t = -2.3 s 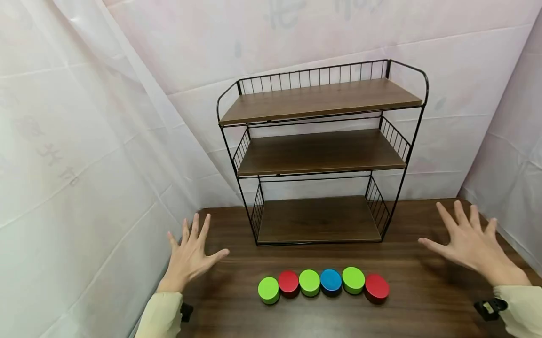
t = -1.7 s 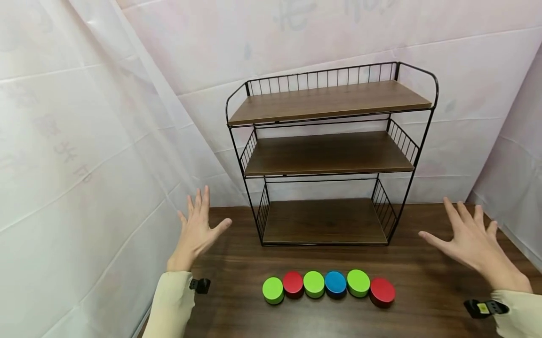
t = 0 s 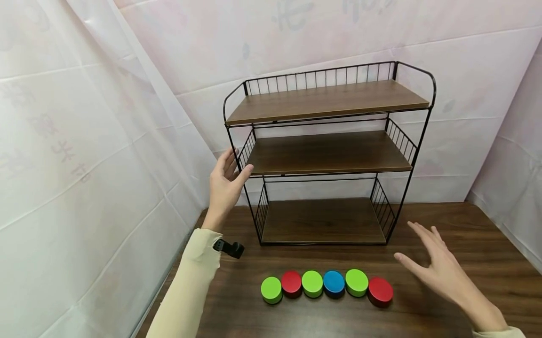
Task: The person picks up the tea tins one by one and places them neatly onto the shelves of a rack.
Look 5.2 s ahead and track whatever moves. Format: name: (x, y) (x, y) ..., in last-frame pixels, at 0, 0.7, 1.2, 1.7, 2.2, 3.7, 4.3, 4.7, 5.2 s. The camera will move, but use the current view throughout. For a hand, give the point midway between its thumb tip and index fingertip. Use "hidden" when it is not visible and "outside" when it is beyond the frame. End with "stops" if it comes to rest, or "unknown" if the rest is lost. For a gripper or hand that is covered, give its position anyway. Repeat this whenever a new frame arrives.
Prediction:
right hand: (398, 237) (390, 246) (394, 250) (400, 251) (393, 255) (380, 279) (376, 286) (372, 290) (371, 291)

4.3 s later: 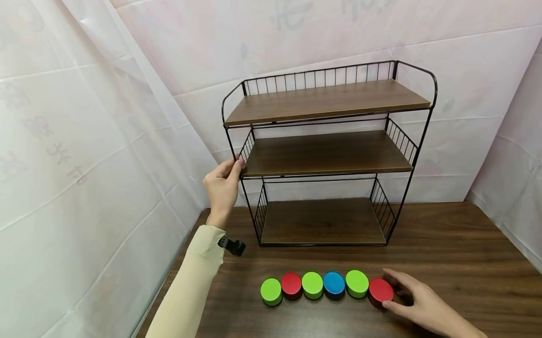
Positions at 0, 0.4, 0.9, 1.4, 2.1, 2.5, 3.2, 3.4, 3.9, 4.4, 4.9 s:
red round tea tin: (380, 292) (381, 292) (381, 292) (381, 293) (383, 288) (384, 280) (381, 258) (381, 252) (381, 235) (381, 213) (375, 194)
right hand: (377, 287) (373, 291) (371, 292) (372, 293) (374, 288) (373, 283) (372, 258) (374, 252) (373, 235) (372, 214) (367, 194)

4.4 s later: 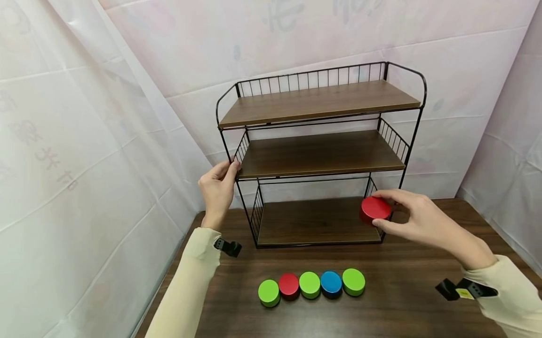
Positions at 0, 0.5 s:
red round tea tin: (375, 211) (369, 192)
right hand: (367, 212) (361, 193)

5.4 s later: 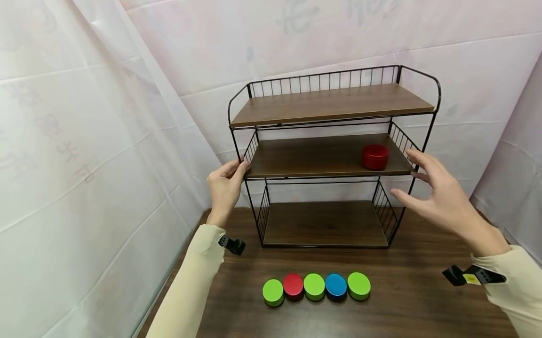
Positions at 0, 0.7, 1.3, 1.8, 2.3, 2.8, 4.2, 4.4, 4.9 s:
right hand: (393, 172) (397, 208) (388, 241) (383, 259) (373, 265) (360, 269) (349, 286) stops

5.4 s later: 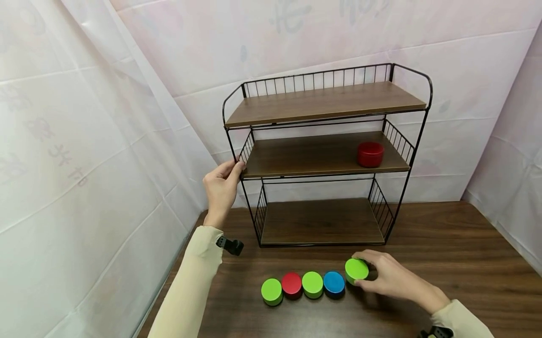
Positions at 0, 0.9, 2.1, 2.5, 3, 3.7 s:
green round tea tin: (357, 271) (328, 246) (301, 192) (303, 177) (298, 166) (294, 160)
right hand: (345, 273) (318, 246) (292, 192) (293, 176) (289, 166) (287, 157)

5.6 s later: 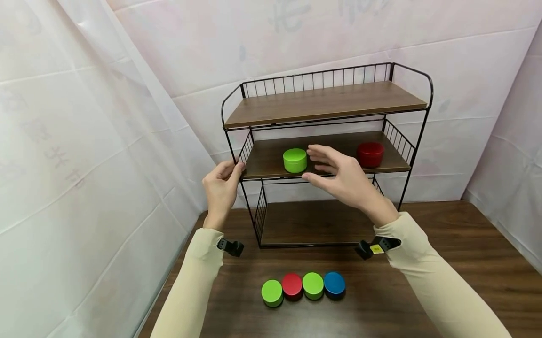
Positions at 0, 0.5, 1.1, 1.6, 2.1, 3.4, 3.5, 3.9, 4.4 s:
right hand: (299, 163) (303, 207) (317, 241) (329, 253) (341, 261) (326, 283) stops

